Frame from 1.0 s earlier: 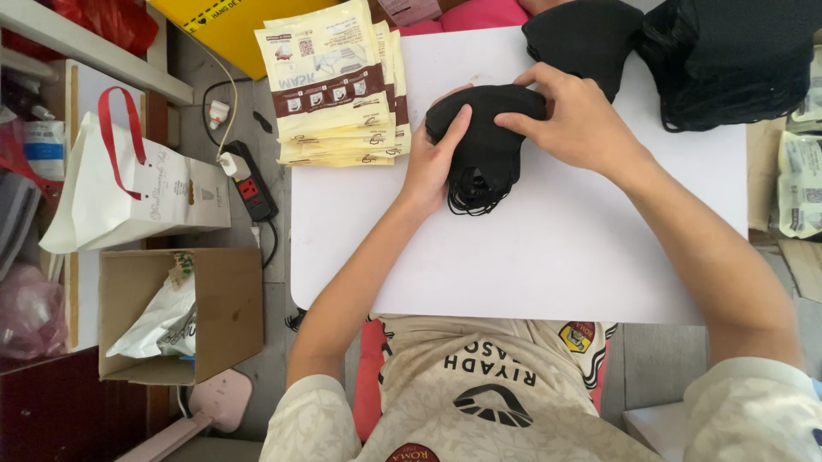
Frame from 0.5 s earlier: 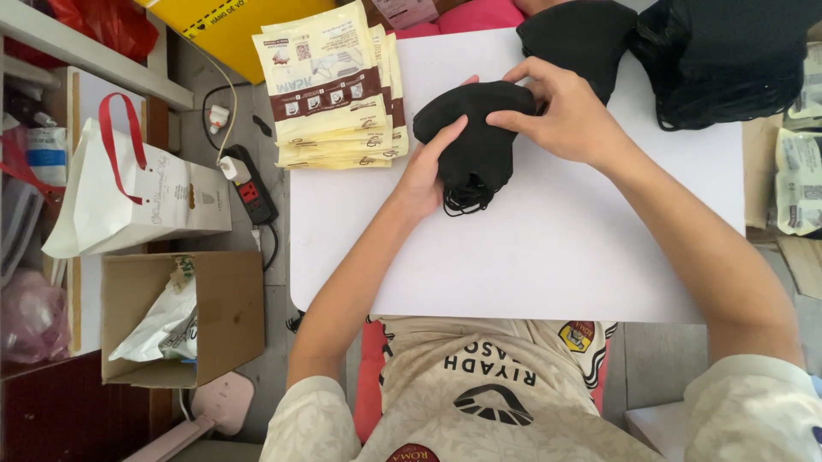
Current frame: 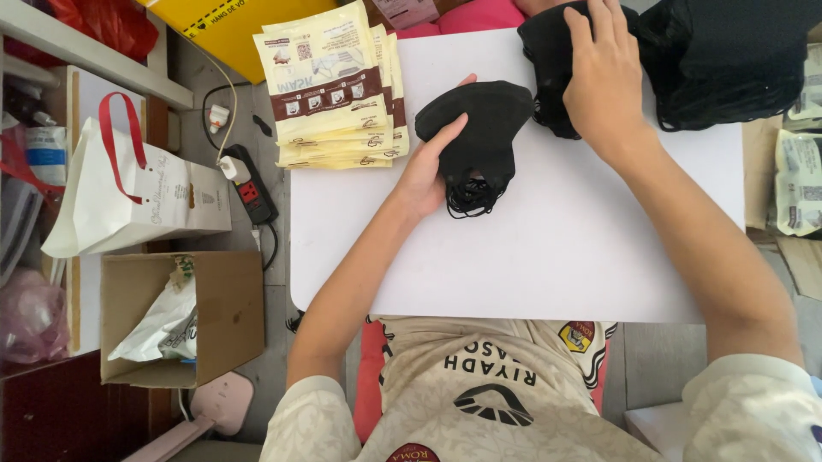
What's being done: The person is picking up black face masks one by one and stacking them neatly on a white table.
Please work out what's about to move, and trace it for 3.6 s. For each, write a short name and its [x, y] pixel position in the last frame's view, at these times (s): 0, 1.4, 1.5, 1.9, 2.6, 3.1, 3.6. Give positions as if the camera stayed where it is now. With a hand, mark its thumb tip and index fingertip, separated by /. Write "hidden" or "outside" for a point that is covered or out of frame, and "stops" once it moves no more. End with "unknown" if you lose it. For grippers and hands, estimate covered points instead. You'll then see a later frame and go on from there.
small stack of black face masks: [478, 137] [471, 136] [464, 152] [468, 149] [472, 142] [472, 139] [469, 135]
single black face mask: [563, 38] [543, 46] [514, 79] [464, 129] [471, 126] stops
left hand: [468, 114]/[474, 79] [461, 110]/[467, 78] [460, 116]/[475, 103] [451, 114]/[475, 101] [423, 96]/[478, 84] [457, 108]/[472, 80] [454, 107]/[474, 105]
right hand: [599, 70]/[572, 14] [586, 31]/[576, 22] [563, 58]/[547, 41] [495, 115]/[491, 94] [503, 112]/[498, 90] [499, 110]/[507, 76] [517, 96]/[527, 60]

